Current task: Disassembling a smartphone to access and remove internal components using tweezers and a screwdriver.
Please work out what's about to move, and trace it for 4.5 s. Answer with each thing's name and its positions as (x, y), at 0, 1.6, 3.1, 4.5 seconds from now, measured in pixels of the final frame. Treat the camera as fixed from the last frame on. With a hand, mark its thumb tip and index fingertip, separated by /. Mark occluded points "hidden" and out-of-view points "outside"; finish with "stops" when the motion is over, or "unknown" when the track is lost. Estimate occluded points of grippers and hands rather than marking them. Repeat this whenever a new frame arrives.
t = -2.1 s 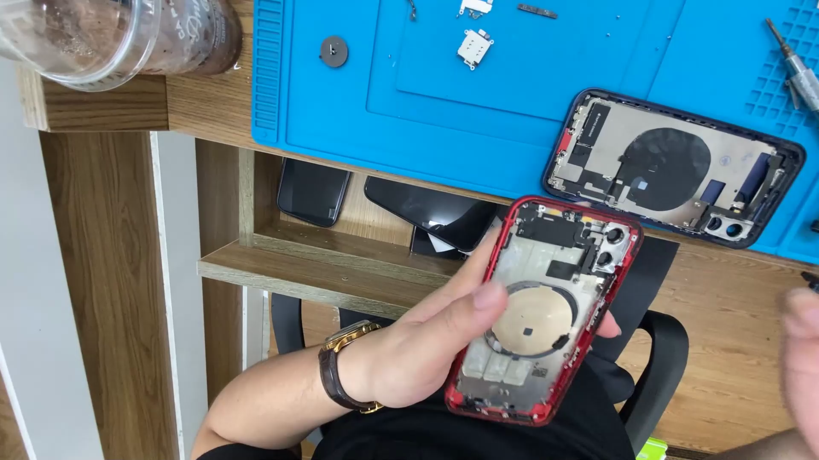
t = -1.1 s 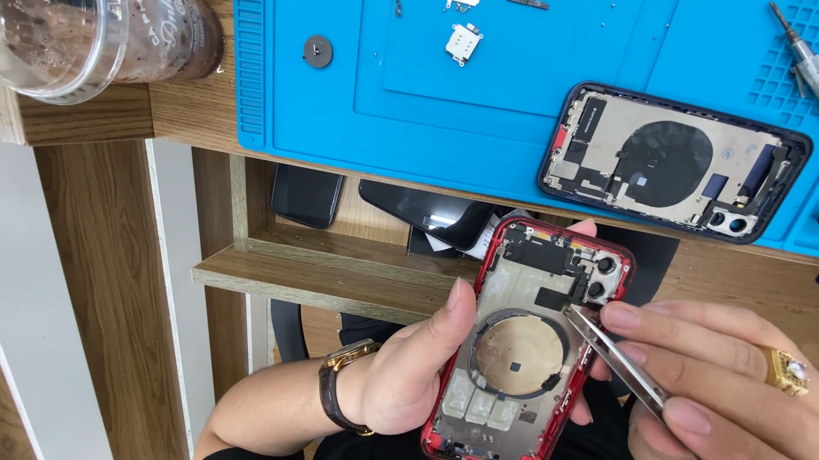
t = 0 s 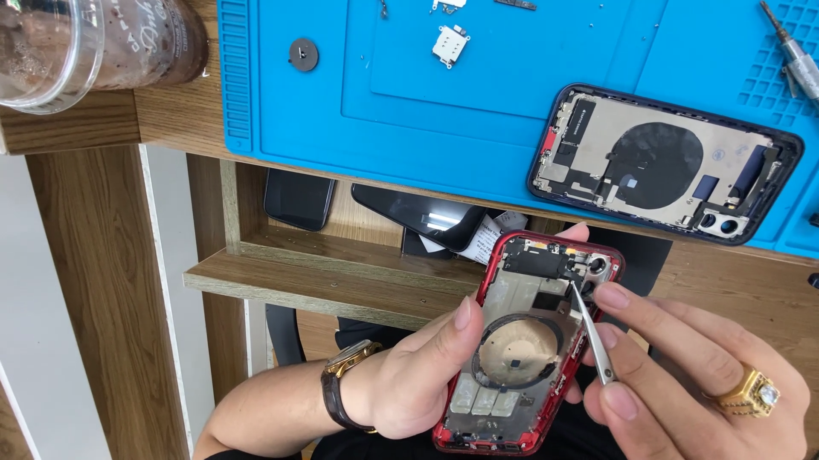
red phone housing: (527, 345) (554, 399) (551, 384) (550, 387)
metal tweezers: (592, 332) (692, 379) (680, 375) (691, 376)
left hand: (469, 299)/(565, 331) (492, 314)/(569, 395) (515, 310)/(576, 399) (519, 312)/(599, 377)
right hand: (609, 381)/(605, 343) (770, 443)/(745, 396) (714, 436)/(694, 378) (719, 421)/(693, 357)

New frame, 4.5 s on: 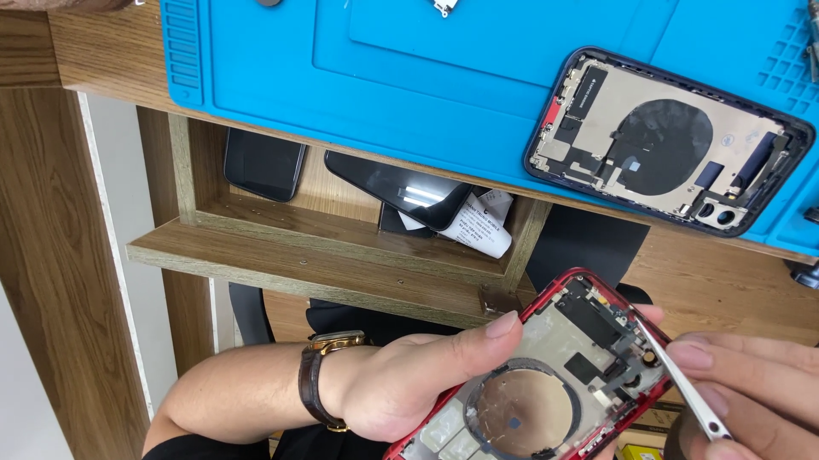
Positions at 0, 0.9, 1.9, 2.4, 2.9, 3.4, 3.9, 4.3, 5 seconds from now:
red phone housing: (540, 394) (533, 402) (528, 405) (528, 408) (529, 406) (531, 406) (532, 415) (535, 420) (537, 431)
metal tweezers: (681, 379) (635, 372) (625, 370) (641, 382) (645, 380) (653, 387) (696, 447) (681, 440) (671, 429)
left hand: (511, 311)/(591, 382) (511, 324)/(567, 421) (516, 330)/(577, 420) (520, 329)/(565, 432) (518, 324)/(575, 412) (516, 322)/(581, 393) (515, 323)/(572, 398) (520, 327)/(574, 398) (529, 367)/(576, 442)
right hand: (707, 428)/(685, 360) (652, 437)/(654, 385) (635, 429)/(650, 399) (659, 449)/(663, 401) (665, 451)/(667, 410) (682, 456)/(671, 398) outside/(683, 403) (640, 454)/(595, 365) outside/(672, 421)

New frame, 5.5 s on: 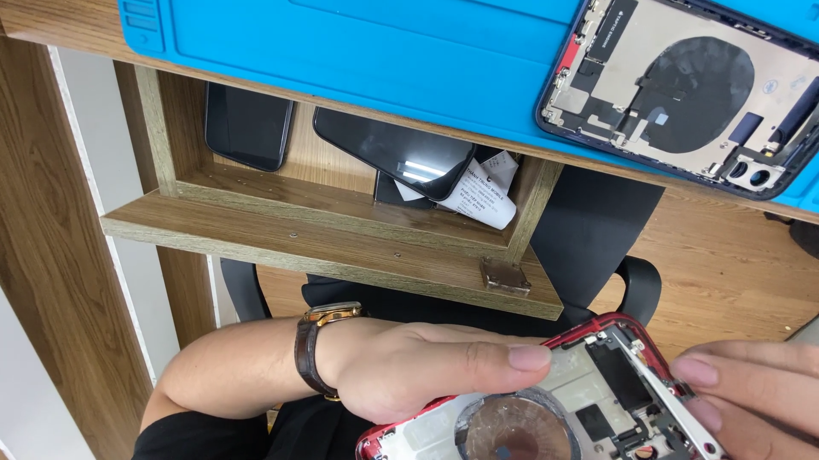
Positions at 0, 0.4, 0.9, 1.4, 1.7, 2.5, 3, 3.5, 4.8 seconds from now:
red phone housing: (540, 424) (540, 420) (537, 420) (533, 428) (546, 428) (547, 436) (546, 439) (548, 448) (485, 435)
metal tweezers: (672, 402) (674, 399) (672, 397) (779, 415) (732, 383) (707, 388) (669, 409) (654, 412) (686, 427)
left hand: (537, 360)/(586, 442) (539, 347)/(582, 446) (538, 349)/(607, 406) (529, 375)/(641, 381) (528, 385)/(632, 378) (522, 399)/(616, 373) (518, 423)/(602, 453) (519, 434)/(619, 434) (492, 392)/(545, 451)
right hand: outside/(679, 397) (684, 452)/(683, 395) (699, 442)/(676, 360) (742, 374)/(698, 379) (774, 405)/(689, 362) (719, 390)/(648, 359) (719, 402)/(616, 366) (736, 446)/(677, 416) outside/(761, 434)

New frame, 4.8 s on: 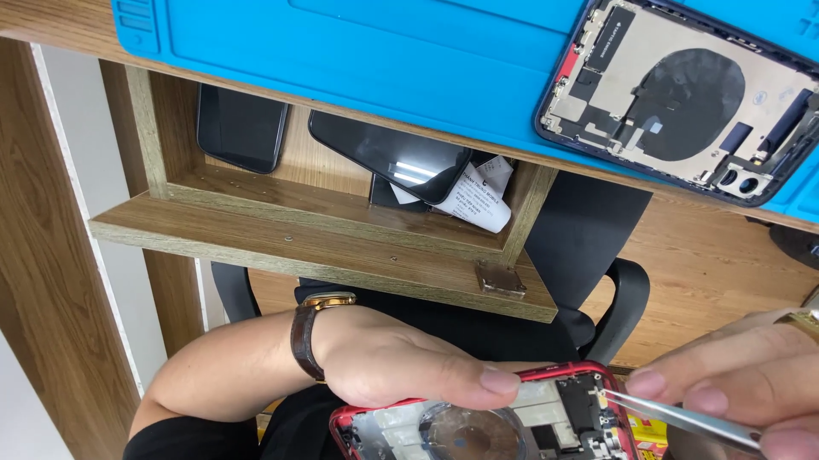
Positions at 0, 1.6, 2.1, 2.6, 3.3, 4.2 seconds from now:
red phone housing: (493, 431) (492, 406) (479, 398) (438, 327) (501, 332) (489, 332)
metal tweezers: (687, 419) hidden hidden (692, 298) (632, 342) (625, 335)
left hand: (500, 388)/(552, 445) (497, 344)/(560, 357) (443, 275)/(654, 187) (329, 255)/(528, 293) (411, 259)/(557, 266) (429, 229)/(553, 283)

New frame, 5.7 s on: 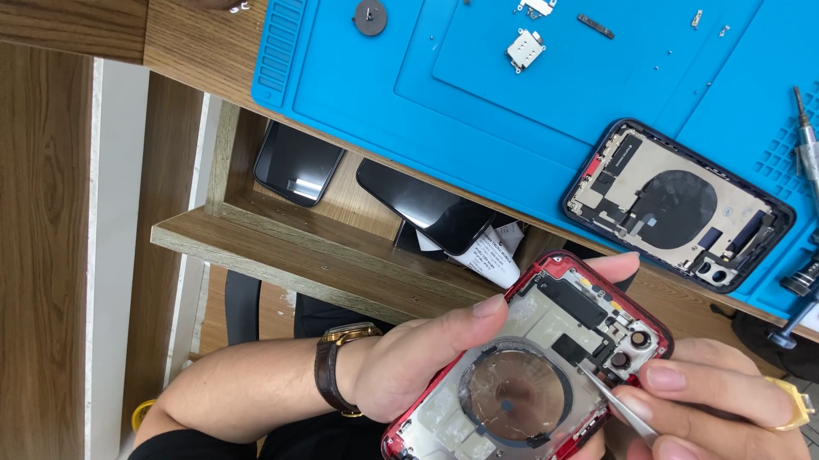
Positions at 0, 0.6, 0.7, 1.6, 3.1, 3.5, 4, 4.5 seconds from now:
red phone housing: (527, 378) (531, 375) (533, 376) (529, 368) (530, 375) (543, 400) (540, 401) (527, 400)
metal tweezers: (619, 404) (622, 402) (622, 402) (626, 393) (630, 421) (643, 433) (633, 415) (629, 413)
left hand: (499, 299)/(573, 355) (501, 299)/(581, 358) (502, 300)/(578, 362) (504, 296)/(589, 338) (498, 325)/(592, 391) (515, 374)/(629, 310) (515, 372)/(626, 310) (512, 348)/(613, 320)
right hand: (642, 450)/(654, 420) (629, 439)/(669, 424) (630, 438)/(671, 423) outside/(672, 425) outside/(625, 403) (659, 453)/(659, 415) outside/(642, 427) outside/(660, 446)

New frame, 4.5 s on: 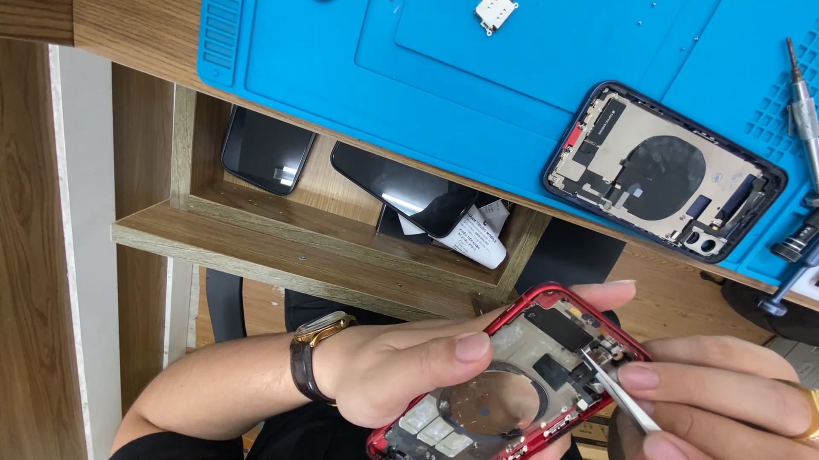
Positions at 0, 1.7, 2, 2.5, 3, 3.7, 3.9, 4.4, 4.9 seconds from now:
red phone housing: (509, 390) (499, 379) (507, 384) (507, 383) (498, 386) (513, 378) (516, 375) (516, 373) (519, 368)
metal tweezers: (621, 394) (622, 381) (620, 383) (634, 394) (637, 402) (628, 374) (633, 373) stops
left hand: (489, 336)/(602, 298) (480, 328)/(497, 429) (483, 320)/(549, 419) (484, 317)/(547, 405) (475, 339)/(597, 303) (477, 326)/(580, 363) (477, 324)/(571, 379) (481, 324)/(542, 413) (485, 319)/(555, 399)
right hand: (655, 443)/(653, 425) (635, 459)/(666, 418) (646, 453)/(658, 413) (669, 446)/(670, 385) (687, 445)/(664, 398) (614, 430)/(667, 422) (614, 414)/(673, 416) (626, 413)/(685, 416) (621, 408)/(683, 411)

